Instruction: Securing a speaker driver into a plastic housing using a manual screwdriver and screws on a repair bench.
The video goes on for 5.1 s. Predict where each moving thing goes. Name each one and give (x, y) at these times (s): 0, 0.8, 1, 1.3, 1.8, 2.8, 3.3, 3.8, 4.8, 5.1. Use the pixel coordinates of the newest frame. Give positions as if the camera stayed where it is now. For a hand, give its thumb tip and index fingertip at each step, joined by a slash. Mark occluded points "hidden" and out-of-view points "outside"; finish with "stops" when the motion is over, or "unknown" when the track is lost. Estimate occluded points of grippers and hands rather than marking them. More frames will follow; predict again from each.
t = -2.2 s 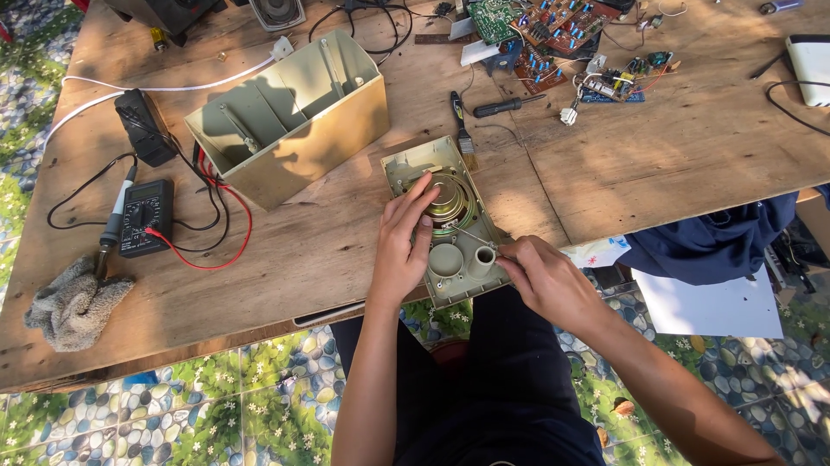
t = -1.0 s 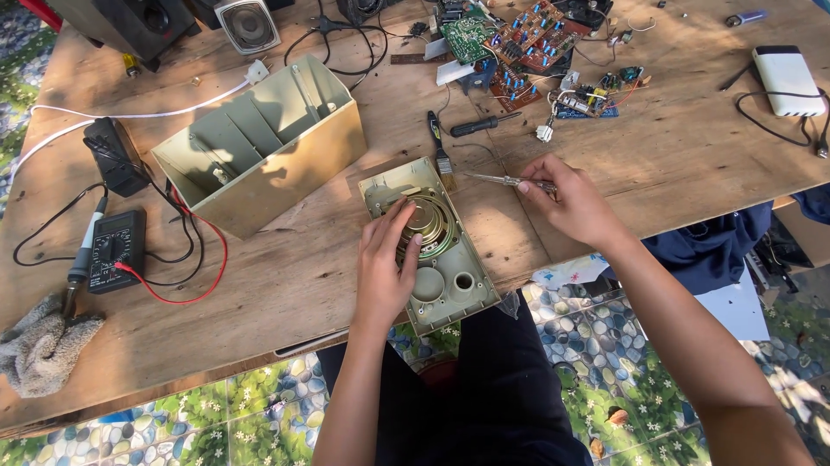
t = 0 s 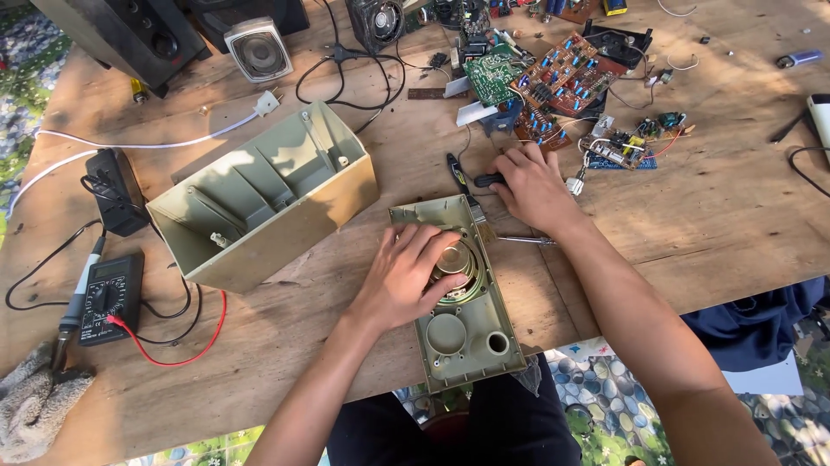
olive plastic panel with speaker driver: (456, 291) (440, 262) stops
black-handled screwdriver: (497, 179) (503, 199) (459, 229) (460, 236) (475, 230) (459, 231) (466, 227) (480, 222) (457, 236) (478, 220)
left hand: (464, 279)/(457, 239) (444, 251)/(438, 215) (444, 249)/(441, 212) stops
right hand: (495, 187)/(496, 175) (511, 193)/(512, 182) (450, 236)/(458, 210) (453, 247)/(455, 221) (467, 240)/(472, 216) (451, 237)/(455, 211) (457, 234)/(461, 210) (470, 229)/(475, 205) (448, 245)/(449, 218) (469, 226)/(474, 198)

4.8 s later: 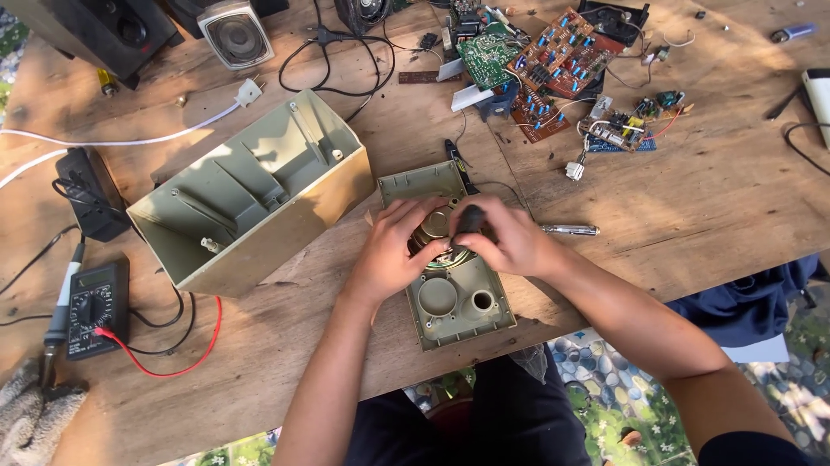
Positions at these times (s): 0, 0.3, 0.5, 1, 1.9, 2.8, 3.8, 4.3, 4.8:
black-handled screwdriver: (464, 228) (488, 211) (475, 223) (477, 224) (466, 231) (495, 169) (498, 242) (494, 246) (483, 241)
left hand: (450, 242)/(446, 201) (450, 241)/(446, 200) (450, 240)/(445, 198) (451, 241)/(446, 199) (448, 242)/(446, 200) (447, 241)/(443, 200) (402, 217)/(441, 200) stops
right hand: (453, 237)/(453, 208) (476, 216)/(479, 187) (462, 228)/(464, 197) (465, 232)/(470, 205) (456, 236)/(459, 207) (488, 172)/(484, 159) (468, 227)/(490, 229) (484, 234)/(491, 235) (479, 225)/(493, 227)

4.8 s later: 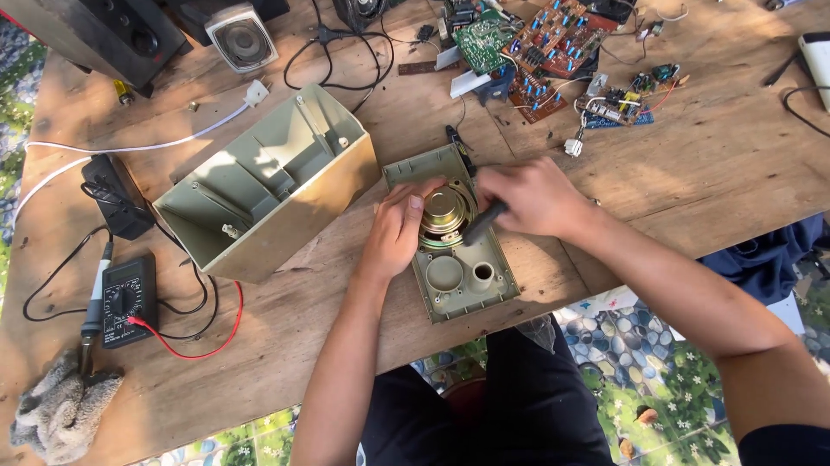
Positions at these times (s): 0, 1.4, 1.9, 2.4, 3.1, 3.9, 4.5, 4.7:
black-handled screwdriver: (488, 219) (474, 223) (472, 229) (473, 225) (482, 228) (512, 206) (491, 213) (481, 206)
left hand: (409, 194)/(444, 181) (410, 196)/(444, 182) (404, 197)/(441, 184) (407, 197)/(444, 185) (407, 195)/(446, 185) (407, 194)/(446, 185) (433, 214)/(441, 177) (464, 231)/(457, 204)
right hand: (483, 204)/(496, 204) (498, 211)/(503, 211) (508, 211)/(508, 213) (502, 214)/(505, 210) (487, 210)/(501, 215) (506, 193)/(517, 198) (525, 202)/(526, 205) (516, 194)/(521, 199)

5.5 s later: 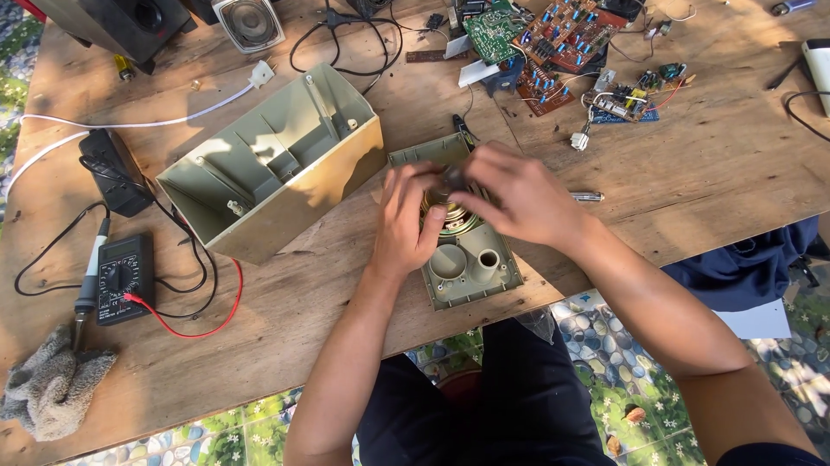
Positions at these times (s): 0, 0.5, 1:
black-handled screwdriver: (453, 183) (475, 172) (471, 179)
left hand: (441, 205)/(443, 191) (454, 191)/(456, 172) (452, 188)/(457, 168)
right hand: (454, 200)/(461, 191) (467, 181)/(469, 167) (462, 184)/(459, 175)

